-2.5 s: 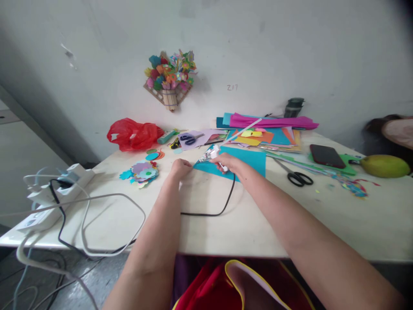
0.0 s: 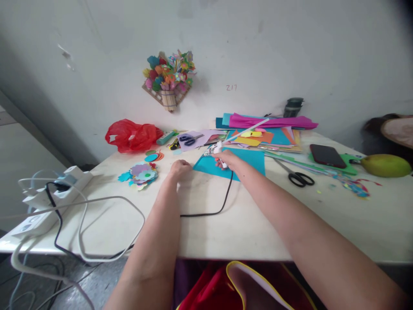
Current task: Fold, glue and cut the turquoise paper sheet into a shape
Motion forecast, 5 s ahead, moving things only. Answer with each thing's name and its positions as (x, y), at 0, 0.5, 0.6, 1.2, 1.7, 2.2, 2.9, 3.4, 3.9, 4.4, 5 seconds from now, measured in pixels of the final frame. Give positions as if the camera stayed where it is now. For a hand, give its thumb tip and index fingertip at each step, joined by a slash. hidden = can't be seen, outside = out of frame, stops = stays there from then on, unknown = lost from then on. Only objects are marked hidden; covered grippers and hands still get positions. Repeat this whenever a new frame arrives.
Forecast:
white hot glue gun: (216, 149) (214, 151) (214, 152) (218, 147) (215, 151) (213, 154) (219, 146) (220, 146) stops
turquoise paper sheet: (239, 162) (239, 163) (239, 163) (239, 163) (239, 162) (240, 162) (234, 165) stops
left hand: (190, 169)/(190, 168) (191, 171)/(191, 169) (191, 171)/(192, 169) (191, 171)/(192, 170) (191, 171)/(191, 169) (190, 171)/(192, 170) (191, 173)/(192, 172) (192, 175)/(193, 173) (192, 175)/(194, 174) (188, 161)/(188, 162) (200, 159)/(196, 156)

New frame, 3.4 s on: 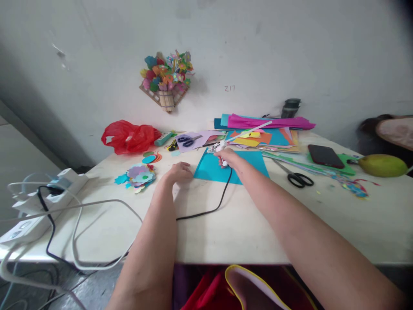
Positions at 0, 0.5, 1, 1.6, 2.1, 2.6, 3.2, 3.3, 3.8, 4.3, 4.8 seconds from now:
left hand: (191, 176)/(192, 175) (191, 177)/(193, 175) (186, 162)/(186, 163) (198, 160)/(195, 157) (199, 160)/(196, 157) (200, 160)/(196, 156) (201, 160)/(197, 154) (201, 160)/(197, 154) (202, 160)/(201, 155) (203, 161)/(203, 158) (203, 160)/(204, 159)

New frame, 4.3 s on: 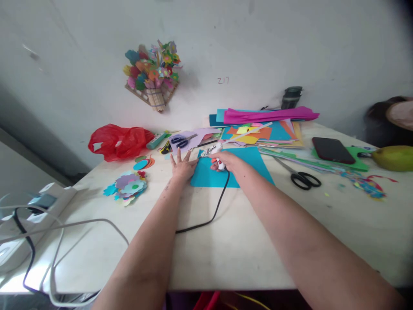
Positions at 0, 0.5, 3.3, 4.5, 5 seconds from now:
white hot glue gun: (215, 150) (217, 148) hidden (219, 143) (221, 142)
left hand: (198, 163)/(199, 160) (198, 163)/(199, 161) (198, 159)/(200, 154) (199, 157)/(202, 152) (197, 153)/(198, 150)

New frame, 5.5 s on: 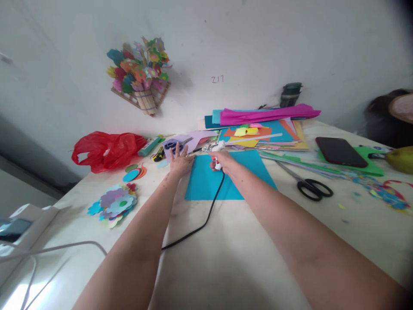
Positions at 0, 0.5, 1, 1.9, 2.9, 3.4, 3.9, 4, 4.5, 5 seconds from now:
white hot glue gun: (218, 147) (218, 148) (211, 150) (210, 149) (216, 147) stops
left hand: (195, 159)/(195, 156) (191, 156)/(191, 156) (193, 158)/(194, 157) (192, 159)/(194, 157) (183, 161)/(191, 153) (193, 159)/(195, 156) (192, 161)/(186, 154) (194, 160)/(187, 154) (193, 160)/(184, 153) (191, 164)/(183, 155)

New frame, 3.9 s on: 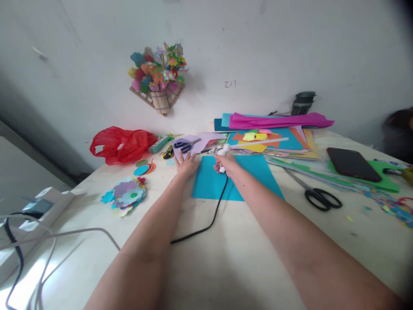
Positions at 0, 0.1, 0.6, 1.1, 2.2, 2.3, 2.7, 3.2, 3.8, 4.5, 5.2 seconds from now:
white hot glue gun: (223, 151) (224, 150) (223, 151) (224, 151) (223, 160) (223, 161) (228, 158) (226, 162) (225, 162) (223, 160) (207, 154)
turquoise paper sheet: (232, 179) (232, 179) (232, 179) (232, 179) (232, 179) (232, 179) (247, 178) stops
left hand: (200, 161)/(195, 154) (202, 161)/(196, 154) (201, 160)/(193, 153) (199, 163)/(192, 155) (196, 183)/(189, 169) (199, 188)/(190, 170) (197, 177)/(193, 165) (196, 180)/(192, 169) (197, 179)/(201, 173) (198, 179)/(202, 168) (213, 183)/(216, 179)
right hand: (214, 156)/(216, 158) (214, 156)/(216, 159) (213, 156)/(216, 158) (213, 153)/(216, 157) (212, 166)/(215, 172) (213, 166)/(215, 172) (218, 159)/(220, 163) (215, 165)/(218, 169) (216, 166)/(218, 170) (215, 162)/(217, 169) (203, 157)/(201, 161)

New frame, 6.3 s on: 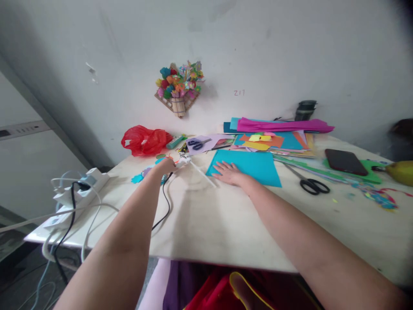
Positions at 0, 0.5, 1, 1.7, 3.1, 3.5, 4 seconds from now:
turquoise paper sheet: (245, 167) (247, 166) (248, 165) (253, 167) (254, 168) stops
left hand: (176, 170)/(175, 171) (166, 171)/(170, 166) (195, 159)/(194, 156) (214, 167)/(218, 163) (221, 168)/(220, 161) stops

